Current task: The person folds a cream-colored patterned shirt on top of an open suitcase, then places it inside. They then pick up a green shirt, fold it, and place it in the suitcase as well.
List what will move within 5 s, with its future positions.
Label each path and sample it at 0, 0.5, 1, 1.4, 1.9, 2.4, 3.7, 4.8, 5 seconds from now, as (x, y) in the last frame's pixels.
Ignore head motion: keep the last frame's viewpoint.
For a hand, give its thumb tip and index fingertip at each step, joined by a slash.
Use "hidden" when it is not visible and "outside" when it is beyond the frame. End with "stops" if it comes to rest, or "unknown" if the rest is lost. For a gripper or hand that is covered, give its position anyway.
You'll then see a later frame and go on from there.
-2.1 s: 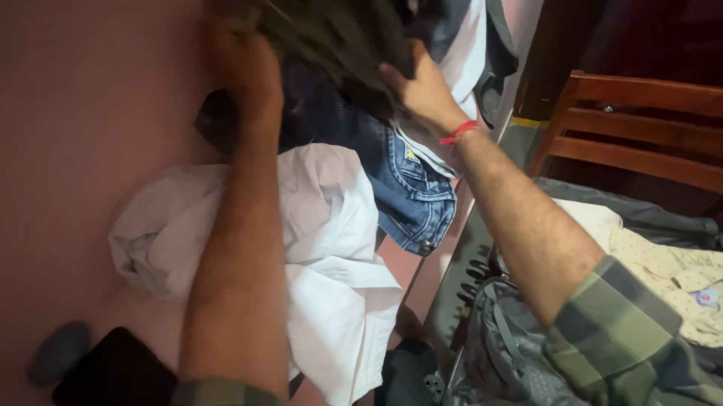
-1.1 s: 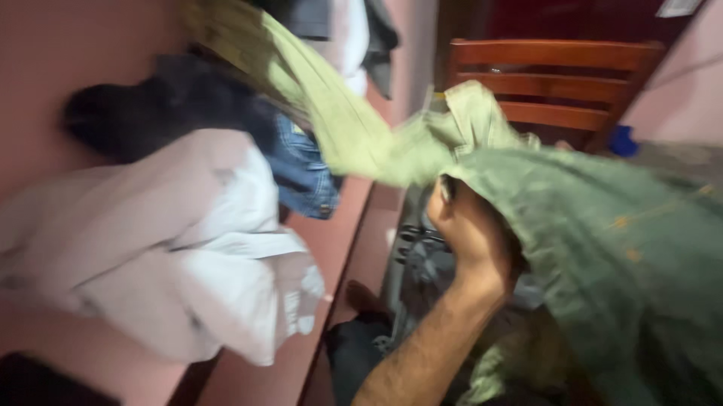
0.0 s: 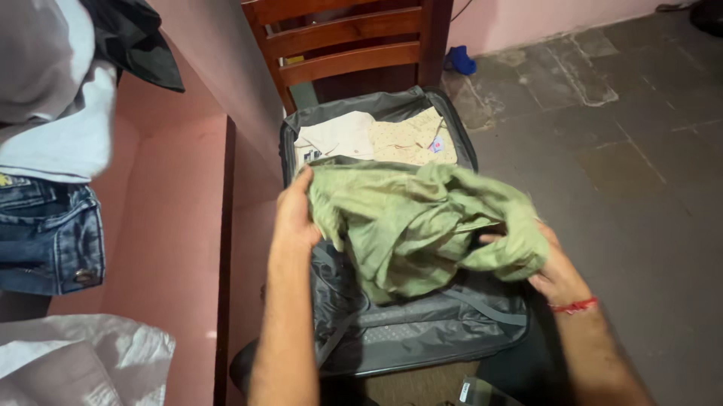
green button-up shirt: (412, 223) (385, 200) (380, 211) (388, 206) (401, 183) (404, 174) (419, 198) (413, 212) (423, 213)
left hand: (308, 172)/(324, 171) (249, 153)/(284, 132) (269, 145)/(304, 105) (188, 152)/(221, 109) (264, 76)/(307, 73) (300, 70)/(325, 75) (397, 251)/(383, 232) (290, 275)/(310, 251) (358, 275)/(354, 245)
right hand: (512, 223)/(495, 220) (539, 171)/(536, 173) (404, 180)/(412, 148) (508, 176)/(507, 174) (410, 243)/(430, 199) (474, 128)/(494, 109) (468, 275)/(477, 259) (561, 159)/(541, 147) (583, 168)/(559, 162)

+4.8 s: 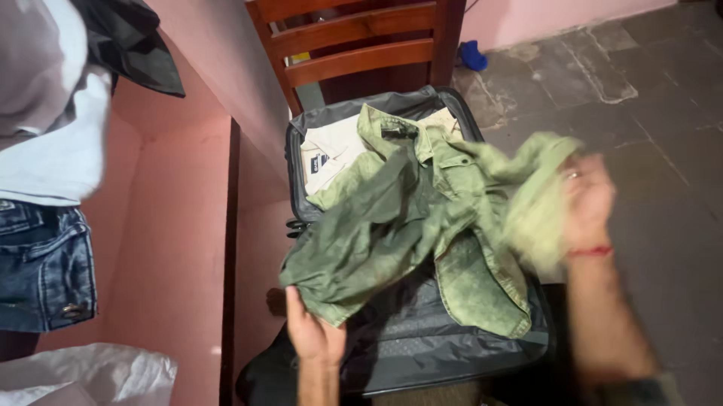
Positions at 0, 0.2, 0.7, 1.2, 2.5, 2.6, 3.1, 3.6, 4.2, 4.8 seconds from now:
green button-up shirt: (420, 220) (433, 223) (444, 214) (428, 239) (433, 252) (431, 253) (438, 248) (434, 246) (431, 256) (438, 262)
left hand: (292, 287)/(313, 261) (363, 289)/(359, 255) (495, 304)/(501, 271) (390, 329)/(391, 287) (347, 330)/(341, 332) (336, 281)/(325, 277) (388, 240)/(384, 220) (368, 200)/(368, 195) (362, 219)/(353, 193) (391, 288)/(390, 249)
right hand: (579, 165)/(557, 152) (600, 174)/(574, 167) (478, 293)/(458, 275) (411, 372)/(402, 347) (467, 362)/(466, 347) (439, 328)/(441, 315) (406, 212)/(404, 193) (448, 192)/(446, 177) (383, 306)/(382, 269) (389, 288)/(388, 265)

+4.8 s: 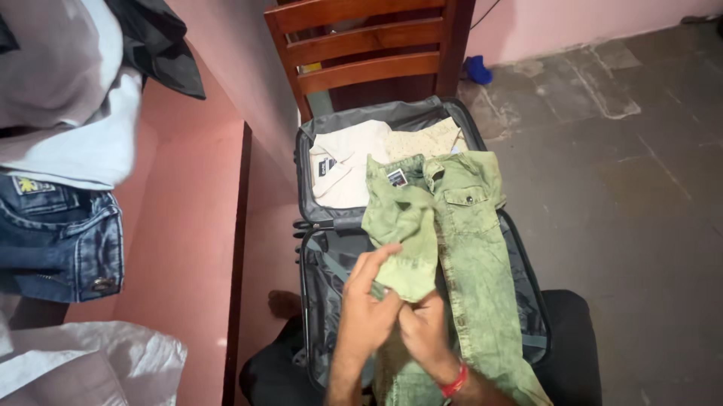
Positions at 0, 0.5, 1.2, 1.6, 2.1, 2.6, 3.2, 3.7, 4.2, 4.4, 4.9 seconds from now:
left hand: (398, 287)/(398, 250) (406, 288)/(409, 259) (382, 278)/(380, 261) (412, 287)/(403, 269) (398, 293)/(406, 271) (411, 290)/(415, 276) (416, 282)/(411, 269) (418, 287)/(413, 270) (414, 283)/(410, 271) (415, 284)/(410, 272) (418, 285)/(415, 274)
right hand: (395, 289)/(395, 267) (408, 302)/(410, 272) (425, 294)/(440, 272) (426, 289)/(431, 260) (446, 270)/(449, 260) (434, 278)/(432, 270) (432, 280)/(429, 271) (433, 280)/(430, 269) (427, 284)/(427, 274) (427, 286)/(427, 274) (432, 285)/(434, 274)

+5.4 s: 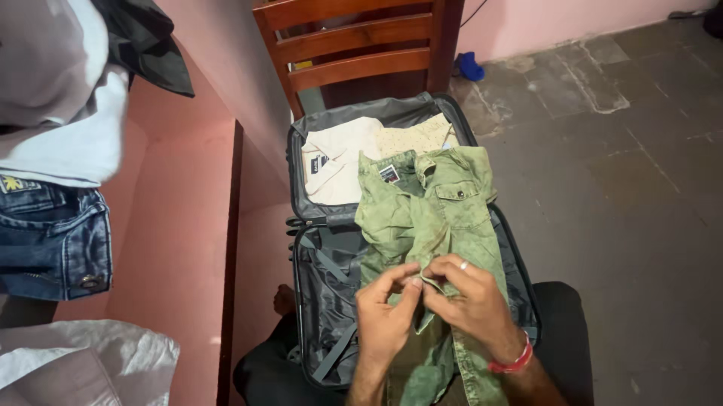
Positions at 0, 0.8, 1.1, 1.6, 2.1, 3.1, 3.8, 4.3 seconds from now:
left hand: (417, 280)/(414, 263) (419, 282)/(413, 270) (422, 292)/(412, 279) (412, 281)/(413, 278) (413, 280)/(412, 277) (417, 281)/(414, 270) (417, 284)/(417, 273) (423, 292)/(420, 284)
right hand: (424, 288)/(429, 271) (435, 281)/(437, 273) (436, 286)/(436, 276) (433, 279)/(436, 270) (429, 282)/(425, 274) (435, 276)/(428, 271) (433, 289)/(431, 278) (438, 283)/(446, 276)

